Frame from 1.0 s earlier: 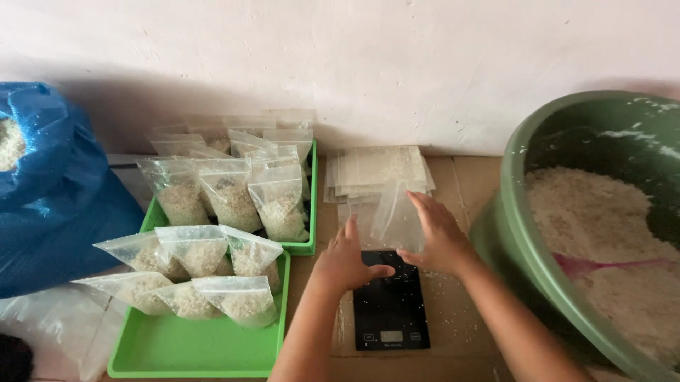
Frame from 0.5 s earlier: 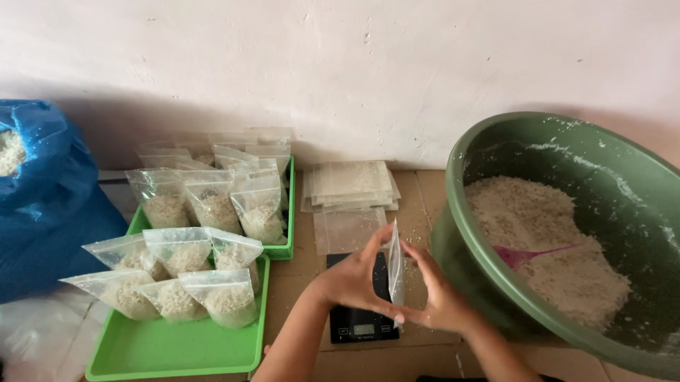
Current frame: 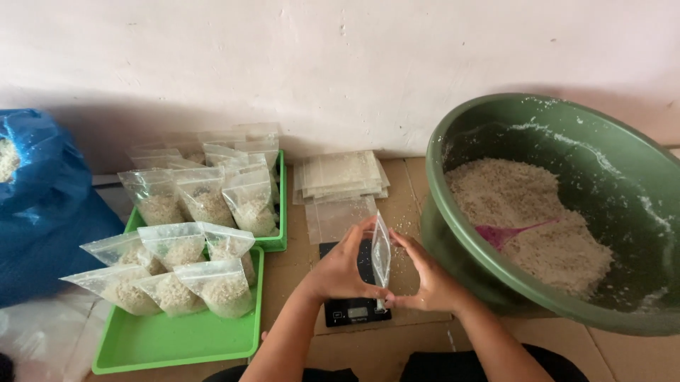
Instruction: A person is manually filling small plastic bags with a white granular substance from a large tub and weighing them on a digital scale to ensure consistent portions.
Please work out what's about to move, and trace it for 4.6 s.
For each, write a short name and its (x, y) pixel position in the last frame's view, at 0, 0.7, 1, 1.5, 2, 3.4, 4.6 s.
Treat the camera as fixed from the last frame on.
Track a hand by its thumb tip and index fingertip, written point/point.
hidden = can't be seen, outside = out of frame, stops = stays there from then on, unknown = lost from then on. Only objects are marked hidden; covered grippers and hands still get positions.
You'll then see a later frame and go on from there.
small clear plastic bag: (380, 258) (381, 253) (380, 256) (370, 243) (378, 233) (519, 155) (506, 178)
pink plastic scoop: (503, 233) (503, 233) (503, 233) (503, 233) (491, 238) (509, 216) (553, 147)
left hand: (389, 297)/(377, 217) (385, 284)/(370, 226) (384, 279)/(371, 229) (375, 262)/(361, 218) (390, 250)/(373, 200) (523, 179)/(514, 140) (501, 198)/(491, 163)
right hand: (385, 306)/(392, 228) (385, 276)/(390, 268) (386, 275)/(392, 271) (515, 183)/(517, 170) (508, 230)/(513, 216) (533, 212)/(532, 219) (601, 144)/(592, 161)

